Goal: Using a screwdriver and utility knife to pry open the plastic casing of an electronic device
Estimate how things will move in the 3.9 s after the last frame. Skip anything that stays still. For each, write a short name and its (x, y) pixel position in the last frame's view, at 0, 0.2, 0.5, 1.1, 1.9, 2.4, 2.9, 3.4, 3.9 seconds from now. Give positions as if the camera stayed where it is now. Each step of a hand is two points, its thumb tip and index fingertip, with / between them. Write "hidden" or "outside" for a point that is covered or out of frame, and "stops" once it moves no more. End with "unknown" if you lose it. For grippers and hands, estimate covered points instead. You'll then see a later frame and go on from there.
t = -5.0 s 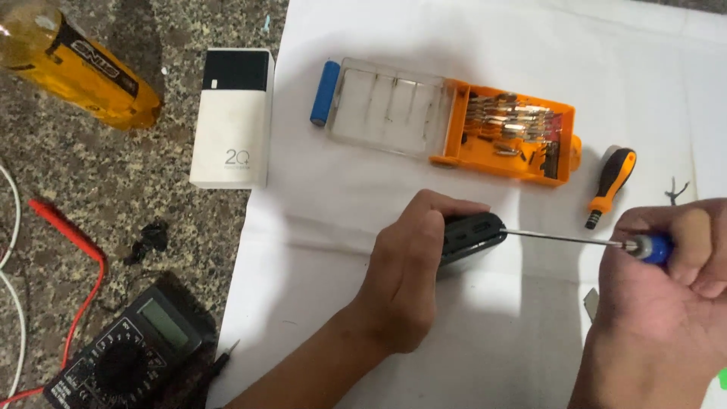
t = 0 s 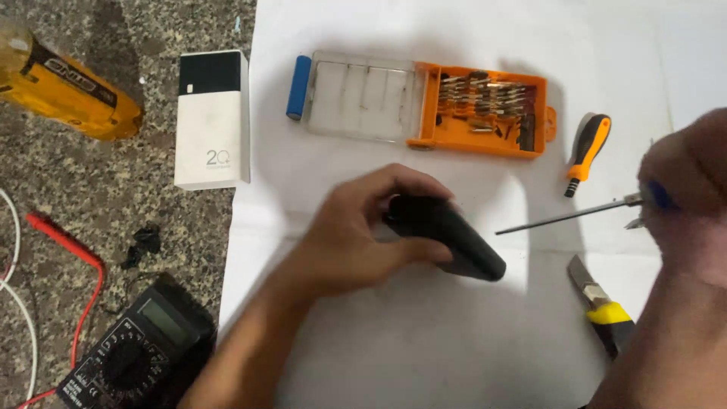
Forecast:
black plastic power bank: (448, 235) (419, 241) (422, 248) (460, 264) (468, 269) (465, 264) stops
blue-handled screwdriver: hidden (582, 201) (559, 216) (497, 241) stops
yellow and black utility knife: (608, 315) (608, 315) (608, 315) (628, 322) (622, 308) (589, 268) (534, 264) (530, 266) (534, 258)
left hand: (446, 256)/(440, 200) (403, 251)/(409, 217) (411, 256)/(416, 230) (438, 286)/(470, 240) (438, 292)/(474, 248) (433, 289)/(474, 248) (443, 303)/(470, 248) (447, 310)/(472, 246) (451, 315)/(475, 238)

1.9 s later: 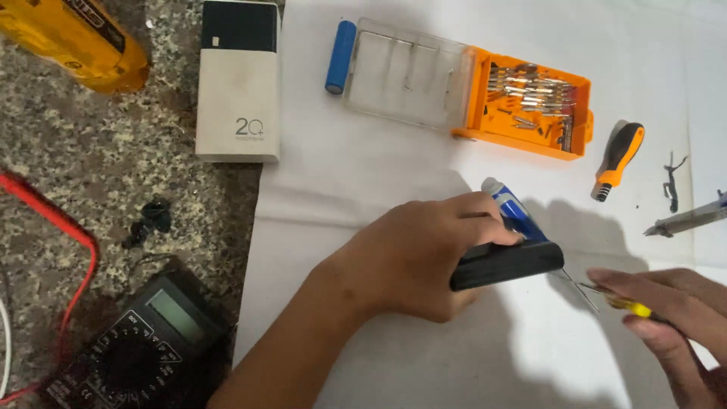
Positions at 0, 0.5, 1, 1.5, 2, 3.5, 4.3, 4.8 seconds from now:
black plastic power bank: (507, 266) (504, 261) (506, 260) (506, 259) (503, 256) (473, 286) stops
yellow and black utility knife: (636, 308) (606, 269) (573, 265) (568, 266) (575, 259) (541, 303) (536, 303) (534, 306)
left hand: (473, 288)/(514, 246) (469, 284)/(515, 245) (480, 299)/(509, 245) (483, 306)/(510, 243) (490, 312)/(512, 235) (435, 137)/(500, 188) (433, 132)/(489, 178) (430, 128)/(485, 173)
right hand: (635, 314)/(593, 272) (609, 302)/(559, 256) (574, 298)/(524, 260) (587, 302)/(523, 258) (586, 273)/(517, 254) (530, 322)/(514, 242) (529, 324)/(508, 250) (528, 325)/(505, 246)

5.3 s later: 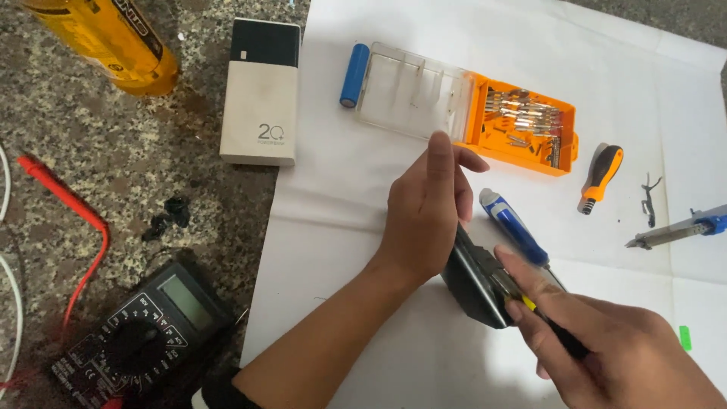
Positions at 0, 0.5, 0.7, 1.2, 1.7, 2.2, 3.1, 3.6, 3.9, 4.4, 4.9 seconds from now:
yellow and black utility knife: (529, 303) (530, 303) (532, 306) (527, 301) (517, 308) (518, 308) (514, 321) (515, 321) (516, 328) (518, 335) (543, 381)
left hand: (440, 136)/(484, 183) (441, 138)/(484, 181) (443, 140)/(487, 179) (445, 142)/(480, 176) (446, 145)/(478, 178) (445, 140)/(480, 198) (448, 144)/(485, 207) (450, 143)/(475, 208) (453, 146)/(475, 207) (457, 151)/(468, 208) (459, 154)/(459, 217)
right hand: (525, 322)/(503, 249) (525, 323)/(505, 253) (526, 324)/(504, 254) (524, 316)/(496, 251) (513, 324)/(502, 254) (516, 326)/(504, 255) (518, 335)/(504, 271) (516, 334)/(503, 272) (518, 345)/(508, 279) (516, 351)/(510, 284) (543, 390)/(534, 331)

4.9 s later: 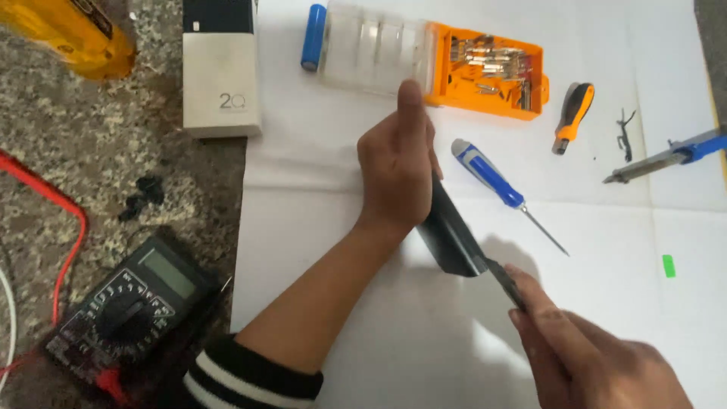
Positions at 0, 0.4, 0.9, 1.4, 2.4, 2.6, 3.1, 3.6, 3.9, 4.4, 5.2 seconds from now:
yellow and black utility knife: (525, 311) (541, 313) (517, 319) (512, 313) (510, 312) (513, 312) (515, 306) (508, 304) (504, 300) (516, 304) (500, 304)
left hand: (418, 89)/(429, 159) (426, 103)/(451, 169) (442, 107)/(458, 176) (445, 109)/(460, 177) (439, 110)/(453, 177) (443, 112)/(454, 178) (449, 109)/(452, 173) (444, 108)/(446, 172) (445, 109)/(449, 169) (446, 116)/(450, 168) (441, 105)/(447, 174)
right hand: (526, 321)/(514, 266) (522, 322)/(538, 257) (503, 327)/(524, 273) (501, 314)/(521, 267) (500, 317)/(517, 283) (504, 311)/(520, 282) (508, 302)/(523, 280) (494, 301)/(512, 285) (491, 307)/(509, 295) (504, 311)/(523, 306) (494, 316)/(513, 322)

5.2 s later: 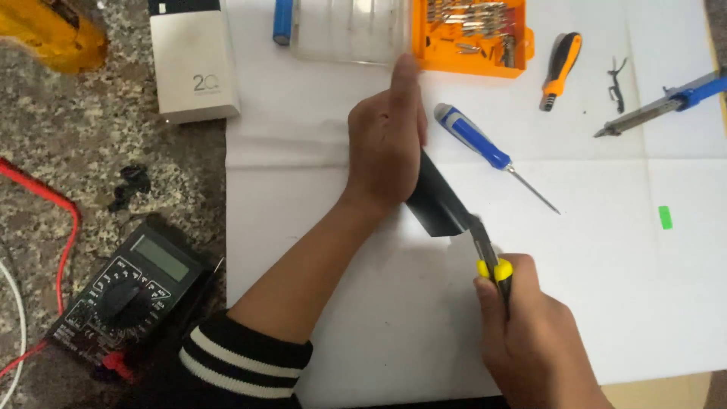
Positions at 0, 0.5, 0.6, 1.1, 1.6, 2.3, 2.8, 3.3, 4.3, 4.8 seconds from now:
yellow and black utility knife: (494, 270) (494, 275) (493, 278) (576, 314) (504, 294) (497, 285) (495, 281) (493, 283) (491, 295) (490, 297)
left hand: (410, 71)/(426, 142) (419, 71)/(432, 141) (419, 72)/(433, 140) (417, 72)/(427, 146) (418, 72)/(432, 144) (416, 72)/(432, 138) (420, 75)/(439, 127) (425, 71)/(429, 140) (420, 71)/(428, 142) (417, 72)/(421, 142)
right hand: (489, 282)/(508, 287) (502, 266)/(508, 270) (505, 264)/(507, 268) (555, 319)/(542, 311) (504, 291)/(498, 294) (482, 285)/(486, 302) (480, 281)/(489, 295) (478, 283)/(485, 302) (471, 290)/(479, 318) (462, 285)/(475, 318)

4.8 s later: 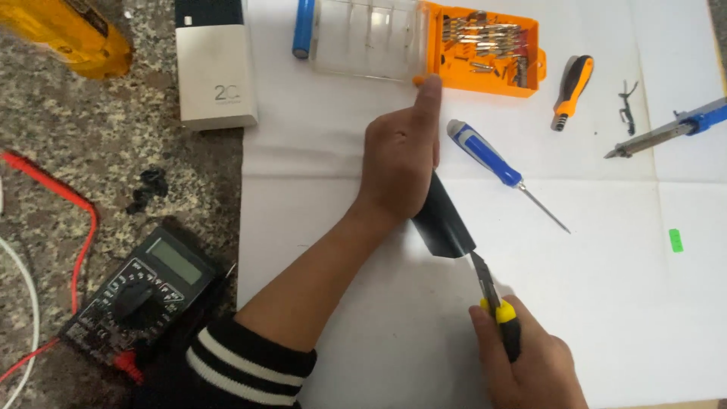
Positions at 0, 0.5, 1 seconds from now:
yellow and black utility knife: (499, 311) (502, 307) (514, 300)

